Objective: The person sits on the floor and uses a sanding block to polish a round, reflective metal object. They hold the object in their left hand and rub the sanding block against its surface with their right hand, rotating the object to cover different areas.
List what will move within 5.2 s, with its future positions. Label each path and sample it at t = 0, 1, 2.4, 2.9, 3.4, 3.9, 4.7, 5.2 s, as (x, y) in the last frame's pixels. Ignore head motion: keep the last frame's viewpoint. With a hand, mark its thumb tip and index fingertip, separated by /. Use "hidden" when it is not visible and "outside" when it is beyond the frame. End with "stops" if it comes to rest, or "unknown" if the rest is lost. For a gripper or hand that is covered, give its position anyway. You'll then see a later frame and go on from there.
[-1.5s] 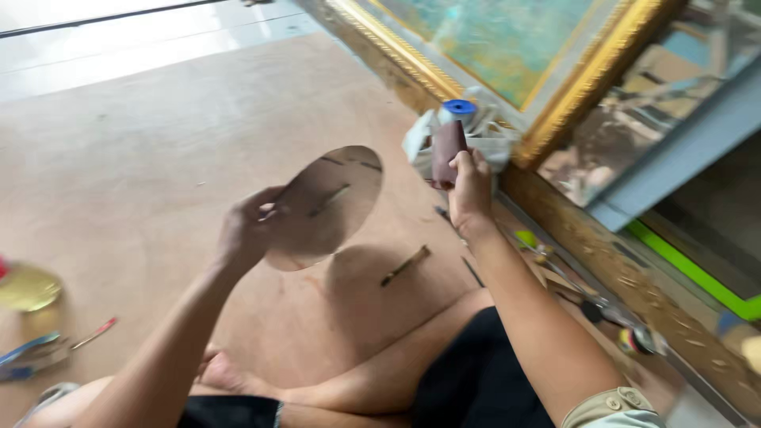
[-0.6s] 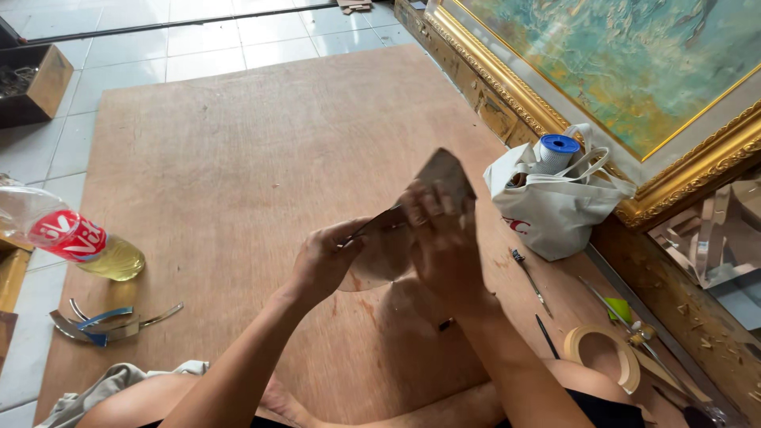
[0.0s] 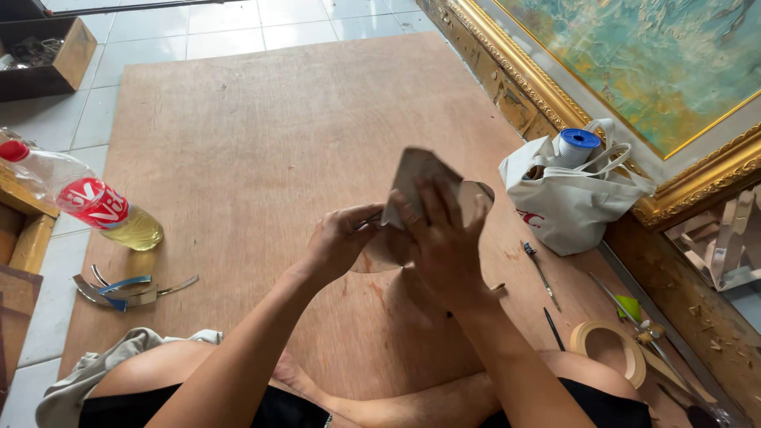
round reflective disc: (385, 247) (389, 240) (418, 230) stops
folded brown sandpaper block: (421, 184) (431, 178) (482, 180) (487, 183) (474, 172) (467, 173) (478, 172) (490, 186)
right hand: (416, 236)/(395, 192) (418, 237)/(407, 185) (474, 216)/(479, 170) (476, 212)/(486, 169) (460, 216)/(463, 172) (455, 216)/(453, 175) (461, 220)/(466, 175) (472, 213)/(490, 171)

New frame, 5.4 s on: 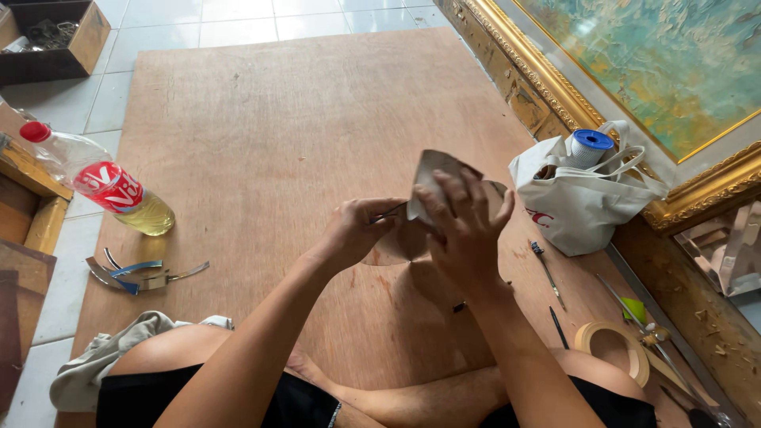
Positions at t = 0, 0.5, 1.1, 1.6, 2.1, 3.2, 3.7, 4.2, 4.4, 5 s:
round reflective disc: (410, 235) (420, 227) (410, 236) (425, 225) (428, 224) (429, 223) (429, 223) (424, 231) (412, 236) (435, 222)
folded brown sandpaper block: (440, 178) (466, 173) (446, 177) (484, 170) (495, 170) (497, 179) (496, 182) (468, 175) (451, 175) (494, 185)
left hand: (400, 220)/(414, 201) (397, 220)/(411, 202) (402, 221)/(416, 203) (397, 221)/(411, 202) (399, 222)/(414, 204) (393, 224)/(408, 204) (389, 227)/(407, 206) (418, 216)/(421, 206) (415, 222)/(422, 209) (411, 219)/(415, 202)
right hand: (434, 234)/(418, 187) (454, 226)/(448, 180) (439, 233)/(425, 189) (465, 216)/(468, 177) (476, 212)/(485, 171) (482, 212)/(493, 169) (483, 213)/(494, 172) (453, 219)/(456, 178) (434, 231)/(430, 183) (475, 208)/(496, 173)

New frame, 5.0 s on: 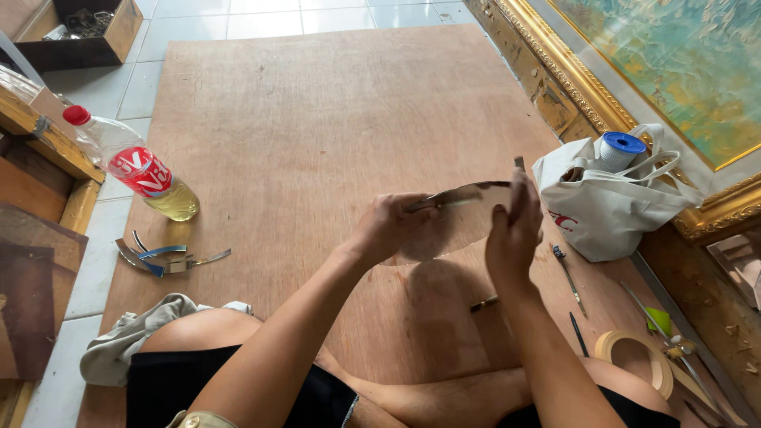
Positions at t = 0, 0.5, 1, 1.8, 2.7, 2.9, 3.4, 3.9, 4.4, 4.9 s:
folded brown sandpaper block: (518, 184) (526, 191) (511, 177) (513, 174) (519, 190) (503, 173) (518, 180) (524, 194) (521, 191) (513, 166)
right hand: (498, 207)/(521, 172) (506, 206)/(517, 168) (496, 207)/(510, 173) (485, 216)/(499, 176) (500, 210)/(518, 170) (475, 221)/(481, 178) (491, 217)/(512, 175) (501, 207)/(523, 169) (500, 208)/(520, 167) (482, 208)/(501, 165)

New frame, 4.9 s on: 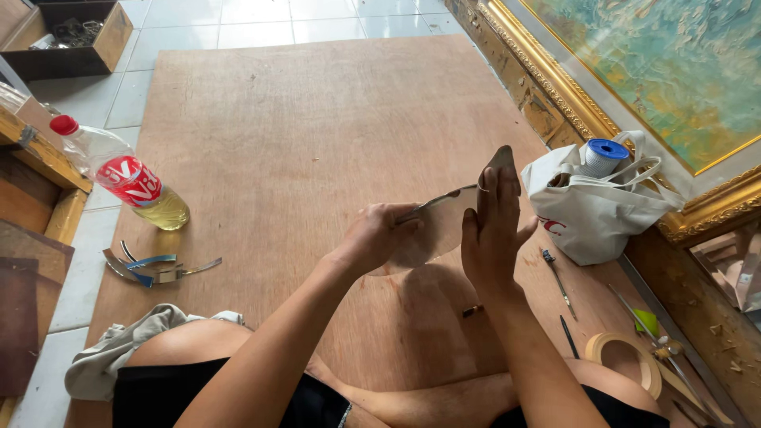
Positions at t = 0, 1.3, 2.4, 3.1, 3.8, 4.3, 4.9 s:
folded brown sandpaper block: (499, 171) (478, 175) (500, 178) (483, 176) (500, 178) (500, 179) (489, 202)
left hand: (416, 226)/(423, 213) (419, 224)/(430, 211) (415, 227)/(424, 214) (417, 228)/(427, 214) (413, 228)/(420, 213) (418, 229)/(425, 214) (425, 213)/(428, 213)
right hand: (470, 213)/(488, 170) (450, 225)/(457, 183) (477, 218)/(490, 175) (460, 227)/(461, 187) (479, 216)/(497, 176) (478, 216)/(494, 179) (474, 227)/(488, 189)

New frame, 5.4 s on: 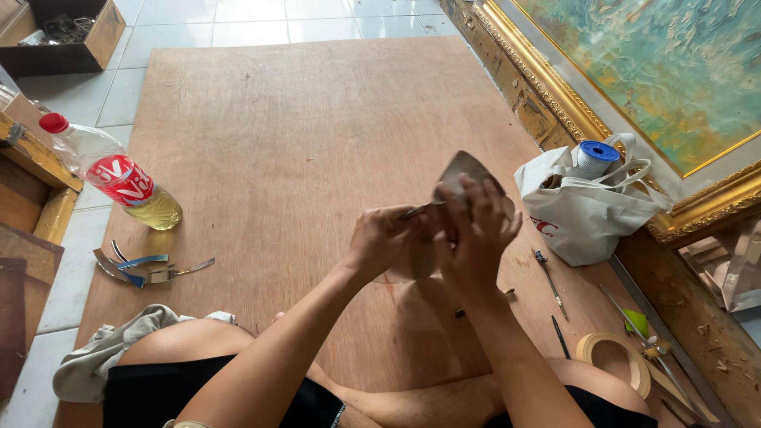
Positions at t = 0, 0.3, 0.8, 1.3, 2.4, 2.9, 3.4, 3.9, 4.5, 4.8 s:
round reflective disc: (422, 245) (438, 235) (439, 235) (440, 235) (430, 243) (423, 249) (431, 243) (426, 250) (439, 236) (436, 235)
folded brown sandpaper block: (466, 177) (508, 198) (506, 194) (495, 179) (471, 177) (453, 183) (473, 177) (460, 182) (493, 176) (490, 176)
right hand: (442, 232)/(441, 186) (492, 202)/(508, 179) (494, 196)/(509, 170) (477, 213)/(482, 178) (454, 230)/(449, 186) (442, 238)/(430, 196) (452, 223)/(449, 185) (445, 234)/(433, 197) (471, 216)/(477, 178) (467, 217)/(474, 175)

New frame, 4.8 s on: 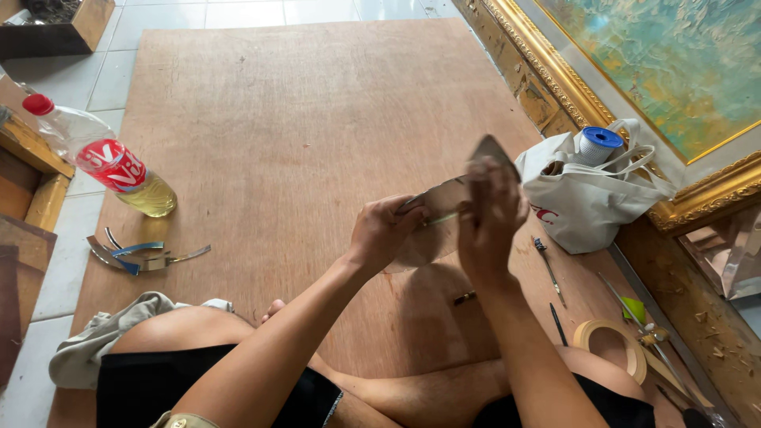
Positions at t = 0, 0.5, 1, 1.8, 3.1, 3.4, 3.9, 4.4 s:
folded brown sandpaper block: (491, 162) (469, 167) (475, 165) (485, 167) (483, 167) (503, 168) (503, 173) (472, 173)
right hand: (466, 205)/(474, 161) (452, 221)/(442, 180) (455, 217)/(450, 174) (468, 222)/(464, 175) (463, 216)/(458, 176) (492, 199)/(498, 163) (487, 202)/(502, 165) (451, 220)/(454, 173)

